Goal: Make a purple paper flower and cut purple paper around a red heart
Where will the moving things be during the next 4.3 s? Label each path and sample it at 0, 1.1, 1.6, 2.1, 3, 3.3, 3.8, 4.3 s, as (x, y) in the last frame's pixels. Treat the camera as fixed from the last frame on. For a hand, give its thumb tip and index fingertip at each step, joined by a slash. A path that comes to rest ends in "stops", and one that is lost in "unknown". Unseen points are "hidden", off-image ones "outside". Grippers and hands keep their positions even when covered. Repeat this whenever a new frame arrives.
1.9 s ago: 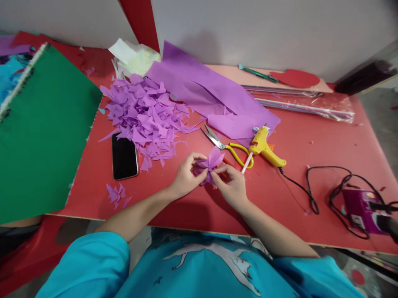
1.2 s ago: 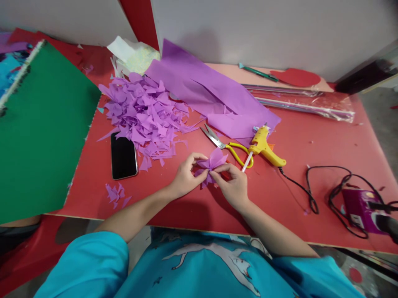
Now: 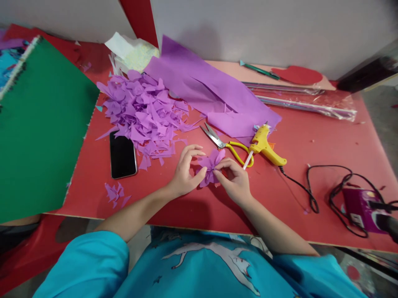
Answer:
left hand: (204, 168)/(205, 157) (208, 171)/(211, 168) (204, 160)/(206, 159) (214, 170)/(210, 170) (210, 173)/(209, 167) (208, 174)/(210, 170) (209, 172)/(210, 171) (207, 169)/(208, 170)

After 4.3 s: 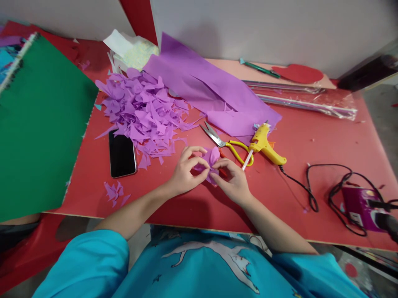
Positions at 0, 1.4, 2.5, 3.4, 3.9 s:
left hand: (207, 168)/(208, 168) (205, 161)/(196, 151) (204, 159)/(194, 149) (205, 162)/(194, 148) (208, 161)/(200, 151)
right hand: (212, 173)/(213, 169) (217, 166)/(224, 152) (217, 174)/(215, 179) (219, 163)/(218, 161) (218, 168)/(211, 168)

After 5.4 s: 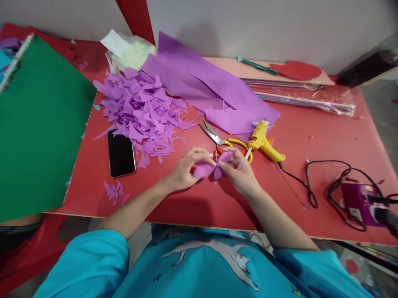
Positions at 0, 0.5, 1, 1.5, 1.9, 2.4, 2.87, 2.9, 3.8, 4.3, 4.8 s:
purple paper flower: (213, 166) (213, 166) (211, 170) (211, 170) (209, 170) (208, 173) (213, 171) (213, 171) (210, 176) (210, 176) (210, 172)
left hand: (204, 171)/(212, 158) (211, 177)/(213, 175) (207, 168)/(204, 153) (209, 171)/(203, 154) (208, 168)/(203, 153) (208, 167)/(203, 154) (211, 171)/(204, 156) (211, 170)/(204, 156) (213, 174)/(207, 161) (215, 171)/(205, 156) (212, 171)/(206, 157)
right hand: (219, 162)/(223, 151) (216, 166)/(219, 154) (213, 166)/(218, 154) (213, 167)/(218, 154) (212, 169)/(218, 156) (211, 169)/(217, 156) (212, 169)/(218, 156) (212, 169)/(217, 156) (212, 172)/(212, 159) (213, 171)/(216, 160) (213, 170)/(217, 157)

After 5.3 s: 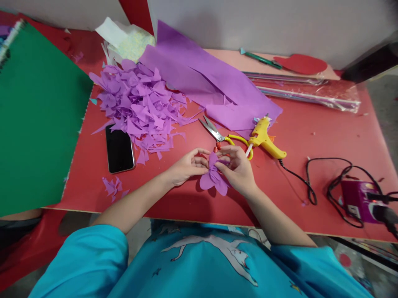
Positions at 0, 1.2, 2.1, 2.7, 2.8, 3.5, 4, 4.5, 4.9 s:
purple paper flower: (213, 174) (212, 169) (204, 149) (142, 110) (120, 92) hidden hidden hidden hidden
yellow hot glue gun: (265, 137) (265, 137) (265, 137) (265, 137) (265, 137) (265, 137) (265, 137) (266, 134) (275, 130)
left hand: (211, 173)/(209, 155) (211, 168)/(204, 151) (195, 149)/(185, 134) (136, 106)/(122, 96) (121, 94)/(106, 84) (101, 68)/(93, 67) (99, 68)/(103, 63) (164, 74)/(173, 75) (194, 108)/(200, 112)
right hand: (216, 163)/(221, 151) (216, 163)/(221, 149) (220, 158)/(225, 148) (213, 164)/(212, 161) (213, 166)/(211, 163) (213, 164)/(209, 164) (219, 162)/(215, 161) (265, 149)/(267, 135) (269, 145)/(275, 128)

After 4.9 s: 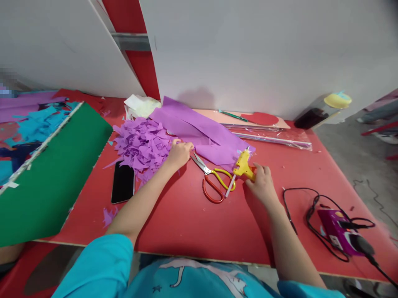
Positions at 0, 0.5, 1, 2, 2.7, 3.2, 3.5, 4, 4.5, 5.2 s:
yellow hot glue gun: (244, 166) (261, 161) (259, 165) stops
small purple paper piece: (218, 154) (218, 154) (217, 154) (220, 145) (223, 142) (206, 164) (202, 170) (188, 173) (166, 160) (167, 152)
left hand: (187, 149)/(192, 151) (171, 170)/(175, 175) (136, 174)/(118, 164) (144, 173)/(123, 160) (144, 173)/(122, 160) (145, 174)/(123, 161) (177, 187)/(175, 171) (188, 183)/(189, 169) (173, 169)/(164, 156) (173, 156)/(175, 151)
right hand: (250, 177)/(251, 163) (262, 168)/(267, 159) (219, 162)/(218, 150) (228, 141)/(226, 141) (237, 135)/(238, 130) (210, 160)/(212, 153) (209, 166)/(213, 161) (207, 175)/(208, 179) (204, 185)/(203, 179) (217, 190)/(211, 175)

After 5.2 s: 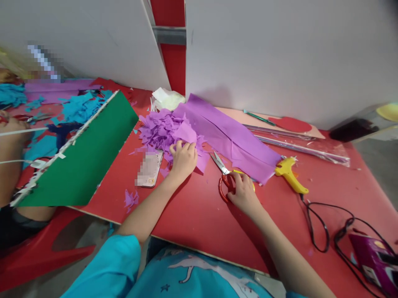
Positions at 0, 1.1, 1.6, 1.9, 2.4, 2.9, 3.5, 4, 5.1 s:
scissors with red and yellow handles: (226, 172) (234, 164) (228, 159) stops
small purple paper piece: (190, 146) (204, 156) (205, 157) (205, 158) (205, 156) (224, 166) (233, 166) (232, 166) (228, 175)
red paper heart: hidden hidden hidden (250, 189) (255, 183) (226, 193) (228, 191) (228, 188) (224, 188)
left hand: (194, 150)/(196, 145) (197, 153)/(209, 147) (197, 158)/(209, 148) (200, 161)/(211, 150) (202, 161)/(215, 148) (216, 168)/(230, 158) (226, 180)/(240, 160) (227, 178)/(240, 160) (227, 173)/(237, 166)
right hand: (233, 191)/(229, 175) (232, 178)/(236, 169) (245, 192)/(246, 181) (245, 194)/(250, 183) (257, 179)/(255, 182) (236, 184)/(228, 187) (234, 181)/(234, 182) (237, 180)/(238, 187) (231, 181)/(229, 184)

